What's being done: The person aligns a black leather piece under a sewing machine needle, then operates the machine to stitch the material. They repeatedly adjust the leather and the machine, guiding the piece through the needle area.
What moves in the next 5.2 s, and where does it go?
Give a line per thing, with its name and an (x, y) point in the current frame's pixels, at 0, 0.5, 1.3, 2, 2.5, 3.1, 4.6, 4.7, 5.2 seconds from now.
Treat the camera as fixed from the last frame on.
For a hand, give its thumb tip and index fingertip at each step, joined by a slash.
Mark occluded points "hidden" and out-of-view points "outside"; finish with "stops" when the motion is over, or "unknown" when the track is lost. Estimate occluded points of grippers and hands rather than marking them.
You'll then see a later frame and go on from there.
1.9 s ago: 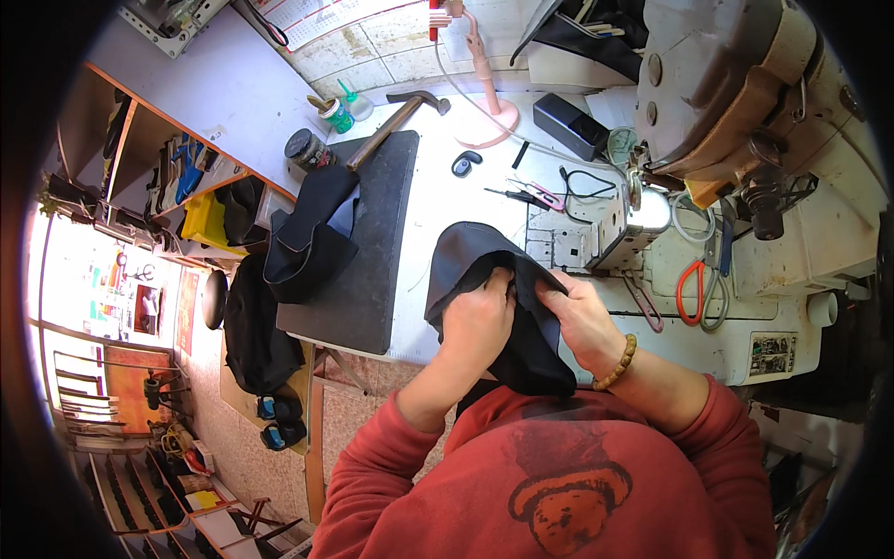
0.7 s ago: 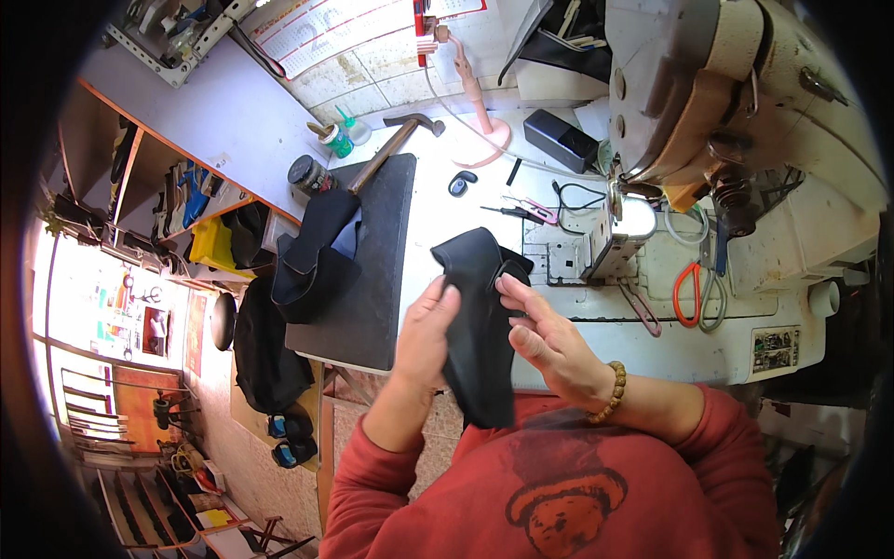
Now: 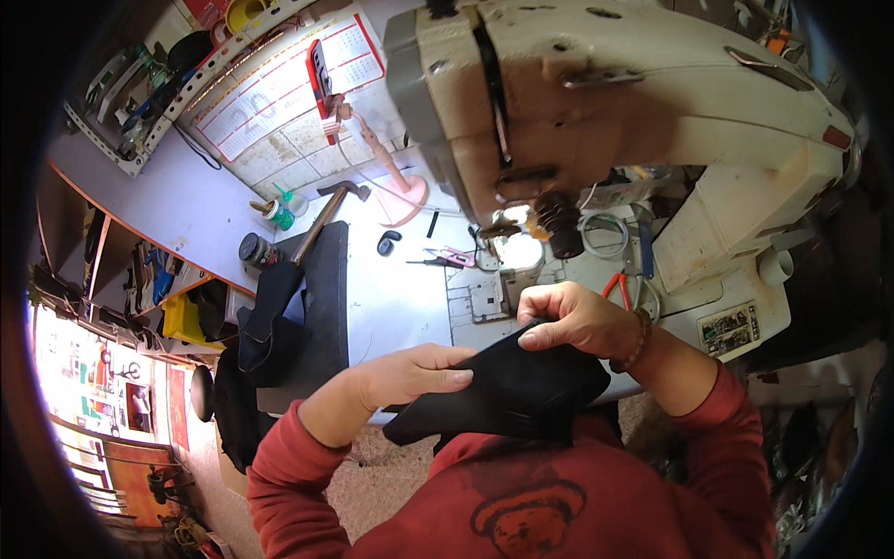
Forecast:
black leather shoe upper: (506, 390) (525, 324) (486, 312) (494, 315) (489, 319) stops
left hand: (476, 376)/(502, 371) (504, 296)/(510, 294) (491, 250)/(497, 257) (495, 291)/(488, 256) (500, 283)/(507, 270) (501, 286)/(504, 282) (501, 280)/(512, 266) stops
right hand: (520, 345)/(528, 333) (533, 254)/(549, 248) (539, 288)/(548, 272) (530, 279)/(534, 252) (541, 288)/(543, 252) (523, 273)/(525, 259) (535, 278)/(536, 250) (534, 280)/(536, 249) (517, 268)/(516, 241)

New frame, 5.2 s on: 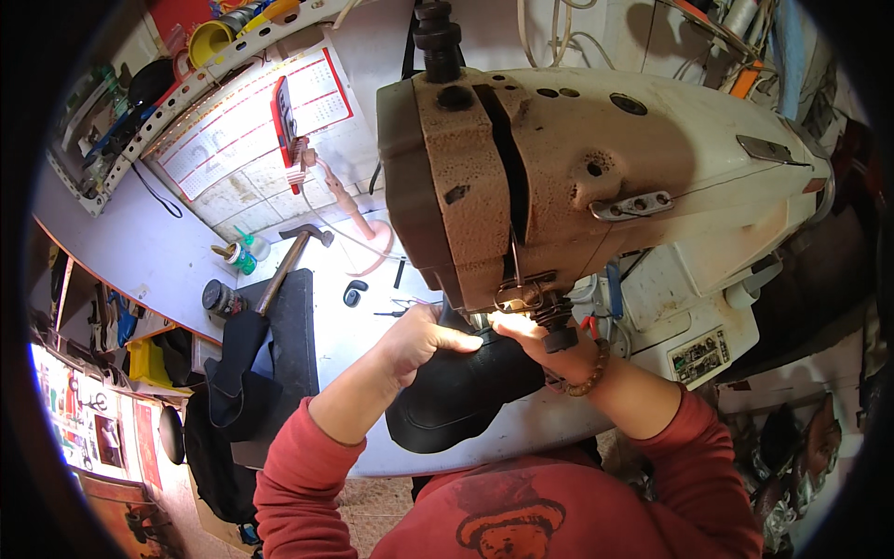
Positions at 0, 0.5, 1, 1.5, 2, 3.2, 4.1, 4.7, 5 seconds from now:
black leather shoe upper: (465, 386) (463, 380) (464, 381) (457, 382) (458, 380) (469, 361) (458, 371) stops
left hand: (475, 344)/(483, 325) (476, 332)/(478, 321) (473, 337)/(477, 322) (476, 333)/(480, 321) (476, 328)/(477, 319) (478, 343)/(478, 330) (474, 330)/(477, 313) (461, 324)/(476, 300) (457, 321)/(472, 300)
right hand: (493, 328)/(490, 299) (515, 353)/(524, 338) (489, 325)/(492, 302) (513, 373)/(505, 361) (495, 385)/(492, 380) (409, 423)/(409, 417) (507, 319)/(506, 311) (842, 175)/(848, 157) (812, 135)/(807, 129)

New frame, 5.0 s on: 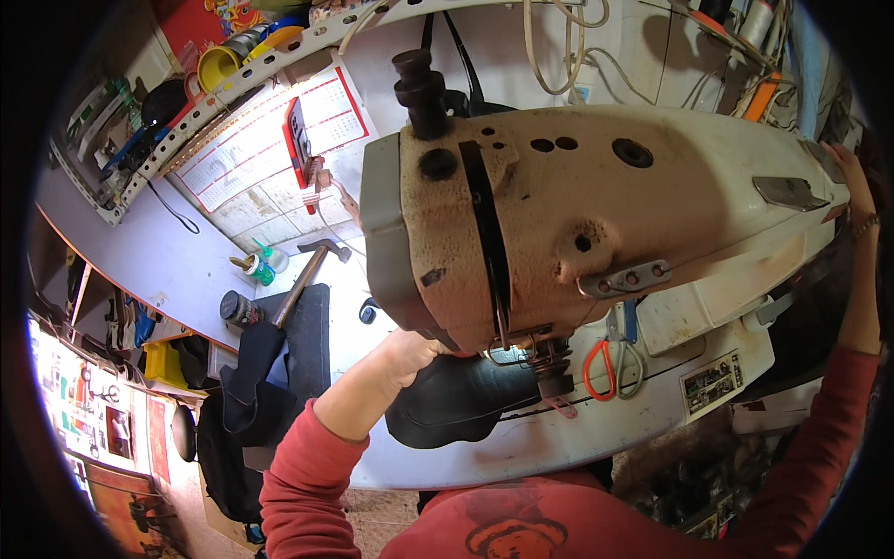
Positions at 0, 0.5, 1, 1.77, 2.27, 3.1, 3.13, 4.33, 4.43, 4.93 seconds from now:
right hand: (831, 150)/(826, 143) (851, 219)/(852, 206) (852, 225)/(852, 213) (846, 235)/(843, 222) (852, 206)/(850, 192) (777, 338)/(796, 293) (713, 358)/(730, 315) (544, 382)/(533, 370) stops

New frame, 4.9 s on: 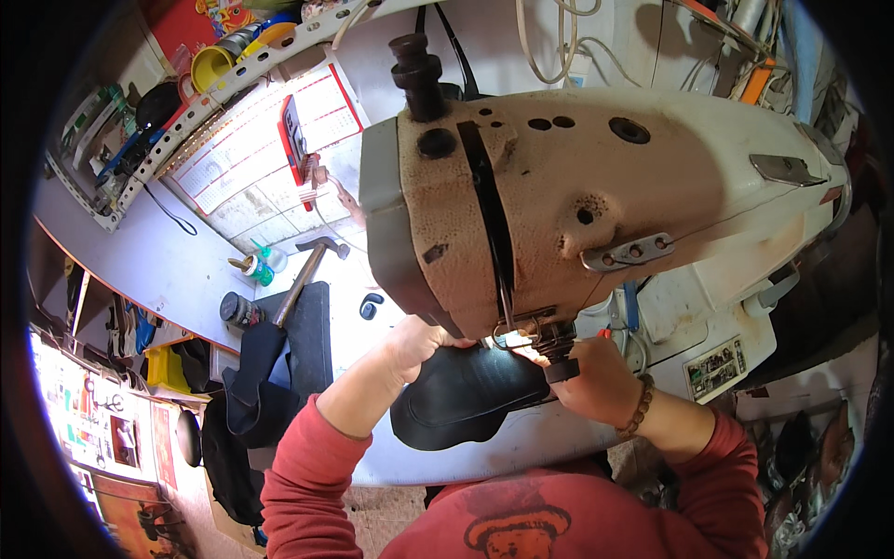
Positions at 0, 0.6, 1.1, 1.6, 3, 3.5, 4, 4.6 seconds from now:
right hand: (545, 370)/(534, 360) (545, 367)/(531, 358) (543, 365)/(532, 356) (558, 364)/(545, 352) (846, 179)/(843, 165) (844, 160)/(837, 148) (849, 191)/(845, 182) (835, 223)/(826, 212)

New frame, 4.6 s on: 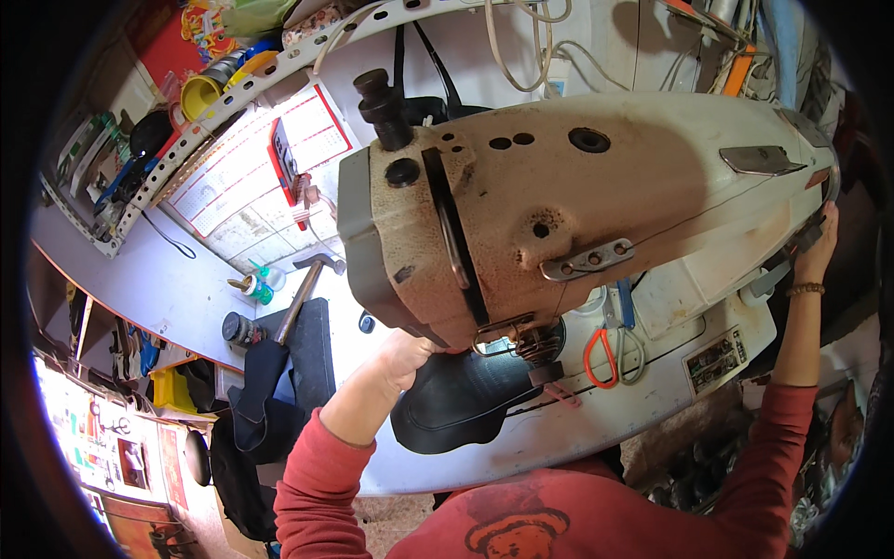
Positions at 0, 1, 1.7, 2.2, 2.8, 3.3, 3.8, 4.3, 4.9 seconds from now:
right hand: (827, 205)/(817, 195) (733, 300)/(759, 278) unknown

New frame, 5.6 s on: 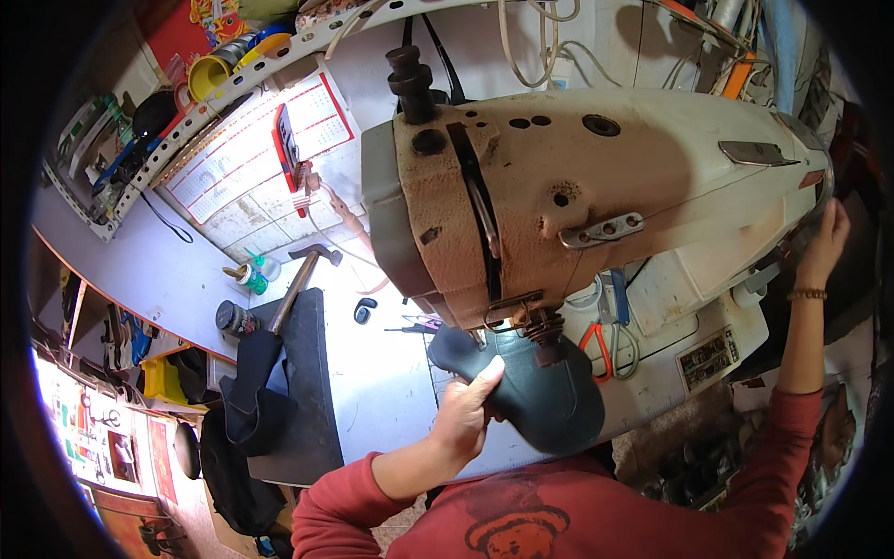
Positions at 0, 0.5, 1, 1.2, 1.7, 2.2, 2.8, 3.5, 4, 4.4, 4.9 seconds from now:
left hand: (493, 361)/(507, 367) (470, 377)/(489, 388) (491, 374)/(485, 361) (502, 366)/(497, 360) (509, 366)/(519, 352) (434, 329)/(434, 328) (411, 338)/(427, 357) (458, 340)/(459, 331) stops
right hand: (834, 207)/(831, 201) (542, 348)/(546, 319) (524, 361)/(528, 348) (528, 344)/(534, 327) (524, 369)/(536, 361) (554, 342)/(561, 301) (513, 316)/(504, 308) (510, 314)/(487, 295) (510, 305)/(487, 285) stops

